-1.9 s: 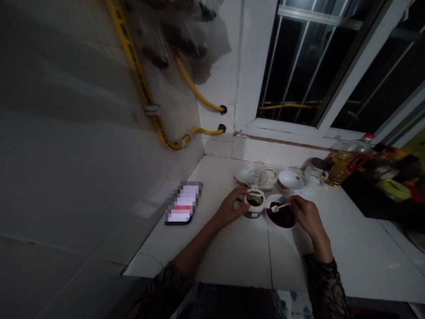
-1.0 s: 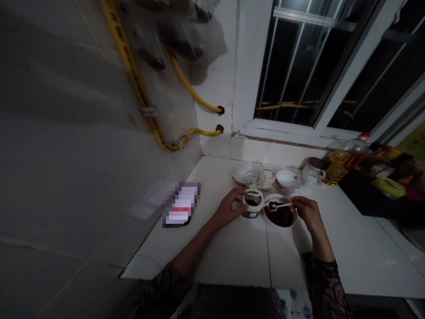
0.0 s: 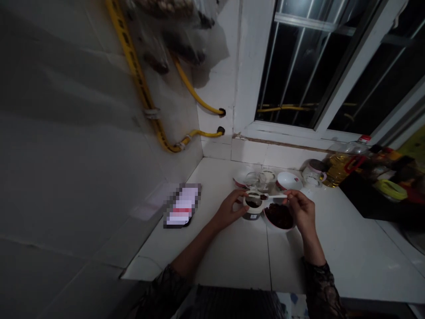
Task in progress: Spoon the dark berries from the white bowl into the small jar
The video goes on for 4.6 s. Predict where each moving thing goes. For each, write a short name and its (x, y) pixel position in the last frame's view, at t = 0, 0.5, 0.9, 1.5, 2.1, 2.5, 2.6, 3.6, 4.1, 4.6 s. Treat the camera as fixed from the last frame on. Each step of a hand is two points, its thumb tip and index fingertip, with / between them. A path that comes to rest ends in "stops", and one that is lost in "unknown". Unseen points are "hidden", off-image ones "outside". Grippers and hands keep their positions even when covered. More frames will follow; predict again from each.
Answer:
small white plastic spoon: (274, 197) (281, 202) (278, 210) (281, 209) (266, 201) (280, 199) (281, 202) (281, 208) (282, 202) (274, 200)
right hand: (288, 194)/(284, 195) (294, 199)/(289, 199) (285, 204)/(281, 208) (291, 203)/(289, 204) (278, 201)/(272, 201) (295, 199)/(289, 198) (292, 202)/(287, 200) (291, 203)/(288, 204) (292, 198)/(290, 199) (288, 201)/(281, 200)

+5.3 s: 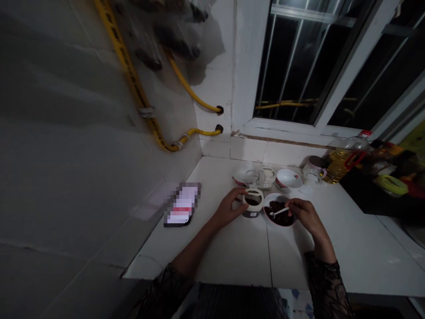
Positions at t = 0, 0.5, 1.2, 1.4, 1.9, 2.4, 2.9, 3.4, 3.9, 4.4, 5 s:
small white plastic spoon: (280, 211) (281, 207) (282, 206) (283, 201) (275, 197) (277, 208) (281, 205) (282, 198) (266, 197) (276, 206) (280, 207)
right hand: (287, 204)/(284, 207) (291, 201)/(289, 203) (292, 201)/(289, 202) (293, 196)/(291, 198) (289, 197)/(282, 197) (284, 202)/(280, 206) (292, 200)/(290, 201) (294, 195)/(292, 196) (280, 200)/(272, 198) (285, 202)/(279, 203) (290, 201)/(288, 202)

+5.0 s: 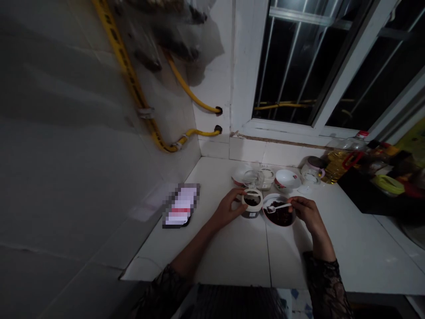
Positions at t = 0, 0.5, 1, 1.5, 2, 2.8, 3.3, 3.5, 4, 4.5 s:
small white plastic spoon: (279, 207) (279, 204) (264, 200) (278, 210) (279, 209) (279, 199) (272, 197) (281, 200) (278, 207) (280, 204)
right hand: (289, 202)/(287, 202) (290, 199)/(288, 200) (277, 204)/(269, 203) (286, 203)/(282, 207) (290, 202)/(288, 204) (291, 194)/(289, 196) (288, 197)/(280, 196) (293, 197)/(288, 197) (289, 200)/(285, 202) (290, 200)/(289, 200)

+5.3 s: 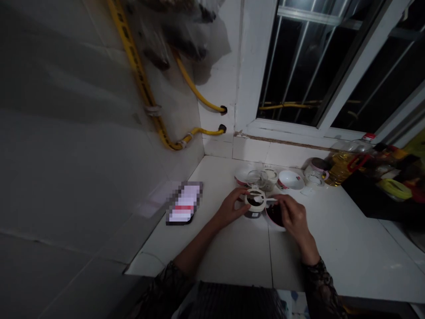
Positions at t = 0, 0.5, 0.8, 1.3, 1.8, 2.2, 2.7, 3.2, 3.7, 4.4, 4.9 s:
small white plastic spoon: (267, 199) (278, 210) (281, 208) (282, 206) (283, 203) (278, 194) (283, 198) (279, 208) (282, 206) (266, 201) (290, 201)
right hand: (280, 202)/(272, 200) (285, 204)/(280, 206) (290, 201)/(287, 204) (294, 200)/(291, 201) (293, 197)/(293, 200) (295, 194)/(288, 194) (297, 198)/(291, 196) (288, 201)/(284, 205) (293, 201)/(292, 202) (275, 203)/(268, 203) (302, 206)/(292, 201)

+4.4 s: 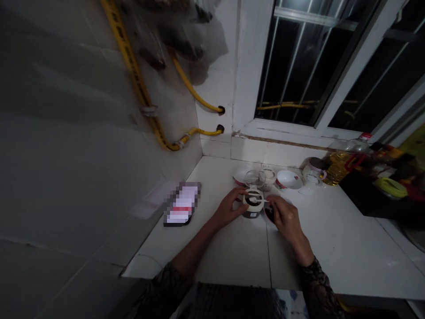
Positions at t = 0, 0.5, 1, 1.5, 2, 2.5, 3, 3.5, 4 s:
small white plastic spoon: (264, 201) (288, 201) (286, 198) (276, 199) (277, 201) (281, 203) (267, 197) (281, 198) (282, 202)
right hand: (273, 203)/(266, 202) (300, 205)/(290, 200) (295, 198)/(286, 194) (282, 194)/(278, 194) (283, 197)/(279, 200) (289, 194)/(288, 196) (279, 193)/(275, 193) (290, 194)/(286, 193) (292, 196)/(289, 196)

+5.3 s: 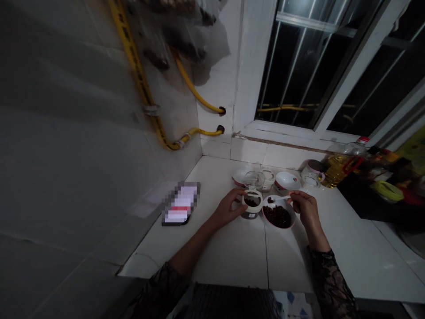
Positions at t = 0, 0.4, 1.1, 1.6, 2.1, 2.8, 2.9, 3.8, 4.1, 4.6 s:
small white plastic spoon: (281, 198) (265, 199) (280, 205) (281, 203) (267, 198) (275, 204) (276, 205) (280, 205) (280, 202) (264, 199)
right hand: (290, 194)/(288, 194) (277, 199)/(272, 199) (289, 197)/(287, 199) (291, 198)/(289, 198) (279, 196)/(274, 195) (281, 199)/(276, 200) (282, 198)/(279, 200) (289, 198)/(287, 199) (291, 197)/(289, 197) (275, 201)/(269, 200)

